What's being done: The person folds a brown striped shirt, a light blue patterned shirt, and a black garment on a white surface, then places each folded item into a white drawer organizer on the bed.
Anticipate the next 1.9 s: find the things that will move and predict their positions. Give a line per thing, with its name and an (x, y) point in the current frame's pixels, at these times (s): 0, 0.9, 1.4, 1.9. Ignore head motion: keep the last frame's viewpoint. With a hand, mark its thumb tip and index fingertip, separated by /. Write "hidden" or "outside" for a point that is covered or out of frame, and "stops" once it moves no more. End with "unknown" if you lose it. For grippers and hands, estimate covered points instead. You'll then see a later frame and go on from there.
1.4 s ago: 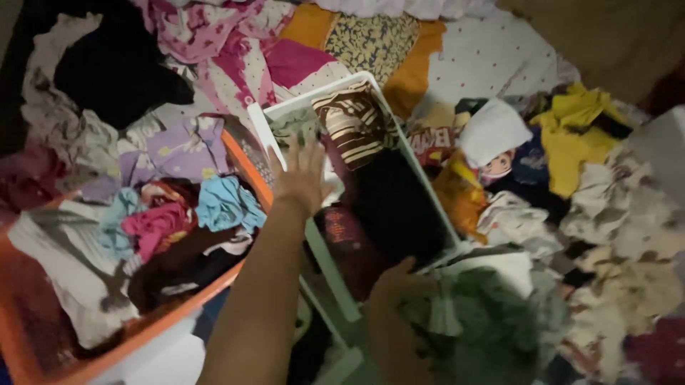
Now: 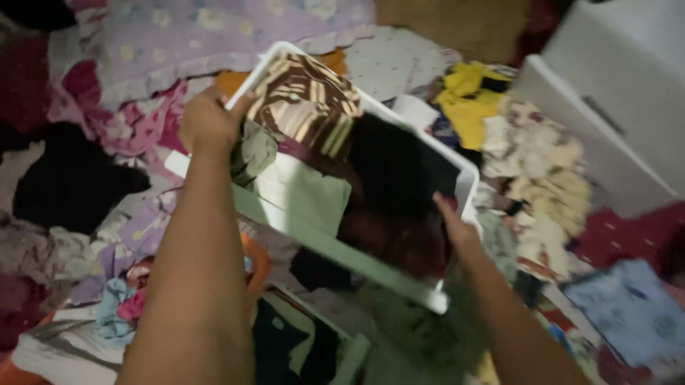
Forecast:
white plastic drawer of folded clothes: (326, 176) (666, 226) outside outside
left hand: (256, 100)/(232, 109) (531, 101)/(488, 127) outside/(684, 284) outside
right hand: (448, 213)/(441, 201) outside outside outside

